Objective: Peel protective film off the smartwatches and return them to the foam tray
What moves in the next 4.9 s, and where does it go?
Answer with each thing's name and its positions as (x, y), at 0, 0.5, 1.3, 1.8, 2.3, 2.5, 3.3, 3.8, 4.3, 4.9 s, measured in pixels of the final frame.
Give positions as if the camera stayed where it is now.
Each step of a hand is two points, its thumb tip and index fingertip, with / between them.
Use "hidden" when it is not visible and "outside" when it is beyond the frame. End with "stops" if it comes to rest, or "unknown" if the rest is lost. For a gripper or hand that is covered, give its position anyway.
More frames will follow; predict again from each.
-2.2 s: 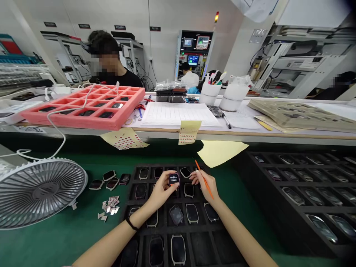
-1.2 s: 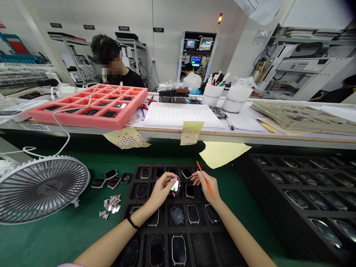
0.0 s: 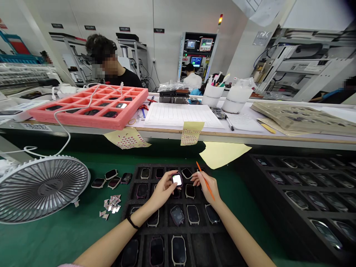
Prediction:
orange plastic pry stick: (206, 182) (205, 182) (205, 181) (205, 181) (205, 182) (205, 182) (202, 184) (199, 185) stops
left hand: (179, 182)/(178, 173) (177, 178)/(177, 180) (179, 180)/(177, 180) (178, 182)/(176, 169) (176, 177)/(176, 178) (176, 177)/(177, 177) (177, 184)/(176, 176) stops
right hand: (199, 173)/(192, 177) (198, 173)/(192, 178) (197, 173)/(192, 178) (197, 173)/(191, 178) (196, 173)/(191, 178) (197, 173)/(191, 178) (198, 175)/(188, 181) (194, 177)/(188, 185) stops

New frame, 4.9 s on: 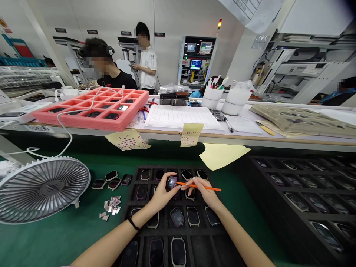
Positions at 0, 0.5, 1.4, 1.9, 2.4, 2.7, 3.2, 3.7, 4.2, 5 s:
purple-cased smartwatch: (171, 182) (171, 184) (180, 186) (178, 187) (199, 235) (203, 248) (204, 244) (199, 239) stops
orange plastic pry stick: (199, 186) (199, 188) (207, 182) (207, 181) (205, 181) (205, 181) (205, 182) (202, 182) (174, 208) (155, 233)
stack of silver and purple smartwatches: hidden hidden hidden hidden hidden hidden hidden hidden (145, 175) (157, 175)
left hand: (178, 186)/(176, 175) (179, 186)/(176, 175) (184, 195)/(183, 180) (177, 180)/(180, 180) (205, 252)/(208, 230) outside/(216, 242) (206, 259)/(208, 247) (156, 180)/(162, 177) (141, 179)/(150, 172) (154, 184)/(161, 172)
right hand: (194, 179)/(187, 187) (192, 180)/(186, 187) (201, 171)/(195, 178) (201, 171)/(195, 178) (198, 171)/(193, 178) (199, 172)/(193, 178) (198, 172)/(193, 178) (195, 175)/(191, 180) (168, 207)/(160, 205) (154, 228)/(145, 227)

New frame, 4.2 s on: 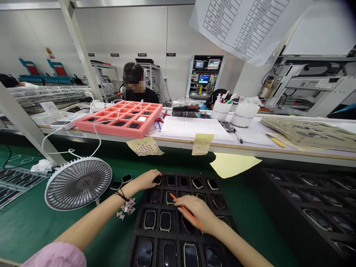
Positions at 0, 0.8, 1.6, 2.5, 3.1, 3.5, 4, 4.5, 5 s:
orange plastic pry stick: (187, 211) (169, 234) stops
stack of silver and purple smartwatches: (157, 179) (169, 180) (177, 174) (193, 175) (198, 180) (175, 185) (151, 208) (156, 199) (158, 199)
left hand: (155, 183)/(163, 177) (166, 188)/(173, 178) (177, 183)/(181, 174) (193, 184)/(196, 174) (201, 187)/(200, 179) (179, 194)/(178, 176) (148, 215)/(155, 198) (134, 203)/(134, 188) (126, 216)/(129, 217)
right hand: (181, 210)/(174, 207) (167, 229)/(159, 227) (168, 229)/(160, 228) (167, 230)/(159, 227) (168, 228)/(160, 227) (174, 202)/(168, 199) (147, 211)/(145, 196) (154, 192)/(148, 194) (159, 191)/(150, 193)

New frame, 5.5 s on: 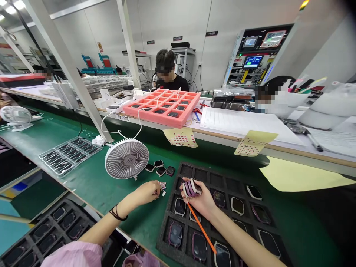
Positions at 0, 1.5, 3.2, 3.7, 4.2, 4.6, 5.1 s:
left hand: (154, 196)/(158, 197) (182, 198)/(185, 202) unknown

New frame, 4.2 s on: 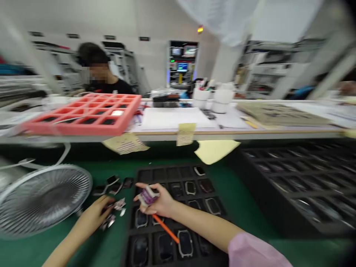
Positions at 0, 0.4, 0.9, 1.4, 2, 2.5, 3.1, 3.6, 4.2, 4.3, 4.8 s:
stack of silver and purple smartwatches: (148, 196) (149, 201) (148, 201) (148, 202) (148, 201) (149, 200) (149, 198) (149, 198) (152, 194) (152, 195) (145, 206)
left hand: (115, 205)/(116, 204) (112, 213)/(114, 209) (116, 212)/(118, 210) (116, 211)/(120, 209) (127, 204)/(125, 203) (136, 206)/(138, 200) (142, 198)/(137, 200) (142, 198)/(137, 201) (143, 204)/(147, 195) (144, 203)/(148, 194) (141, 217)/(133, 214)
right hand: (152, 186)/(137, 184) (148, 192)/(137, 188) (147, 193)/(136, 188) (147, 192)/(136, 189) (147, 192)/(135, 189) (148, 192)/(135, 190) (148, 191)/(142, 180) (148, 192)/(143, 180) (151, 186)/(145, 180) (150, 187)/(144, 181) (142, 198)/(134, 205)

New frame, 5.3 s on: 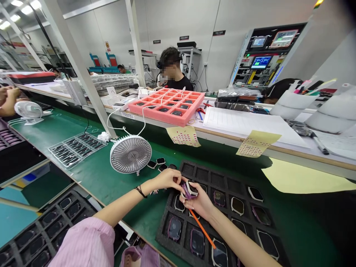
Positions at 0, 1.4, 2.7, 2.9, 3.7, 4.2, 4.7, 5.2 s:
left hand: (186, 190)/(176, 185) (164, 178)/(161, 179) (185, 197)/(181, 200) (184, 197)/(181, 200) (186, 194)/(185, 188) (186, 194)/(184, 185) (189, 198)/(185, 185) (171, 177)/(170, 176)
right hand: (189, 182)/(183, 185) (190, 182)/(181, 176) (190, 183)/(178, 177) (189, 184)/(178, 177) (188, 184)/(181, 191) (186, 186)/(178, 188) (188, 183)/(187, 196) (189, 182)/(179, 176)

